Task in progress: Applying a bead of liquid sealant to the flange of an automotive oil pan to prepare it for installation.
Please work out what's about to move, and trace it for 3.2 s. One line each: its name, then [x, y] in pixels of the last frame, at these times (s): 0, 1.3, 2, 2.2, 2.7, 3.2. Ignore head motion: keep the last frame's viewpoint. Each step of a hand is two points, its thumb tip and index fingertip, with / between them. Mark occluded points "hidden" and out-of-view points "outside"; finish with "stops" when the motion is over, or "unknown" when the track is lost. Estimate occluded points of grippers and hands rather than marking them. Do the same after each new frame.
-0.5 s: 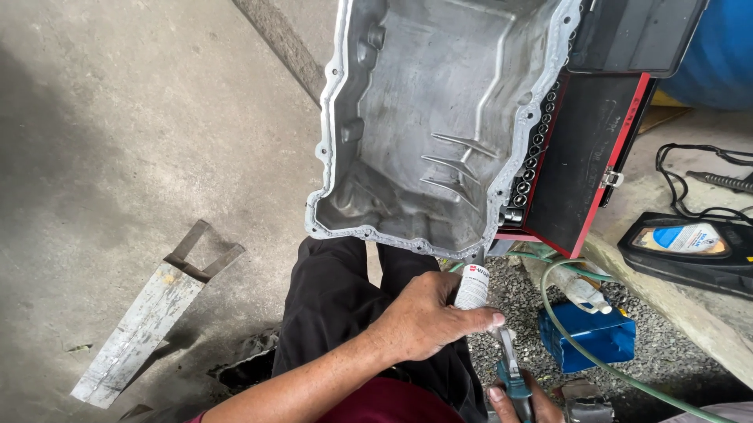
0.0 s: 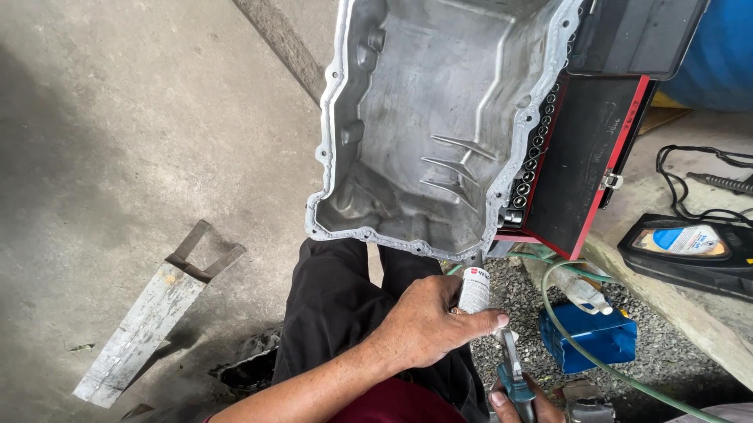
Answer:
white sealant tube: [474, 293] [474, 294] [475, 294] [474, 293] [473, 357] [324, 393]
teal-handled pliers: [514, 377] [511, 377] [511, 378] [511, 377] [508, 400] [466, 399]
left hand: [503, 319]/[450, 317] [504, 316]/[452, 323] [503, 318]/[445, 318] [504, 317]/[442, 318] [476, 390]/[464, 370] outside/[344, 399]
right hand: [496, 391]/[491, 389] [493, 390]/[489, 386] [492, 390]/[487, 386] [492, 390]/[487, 387] [505, 407]/[511, 378] [456, 401]/[487, 380]

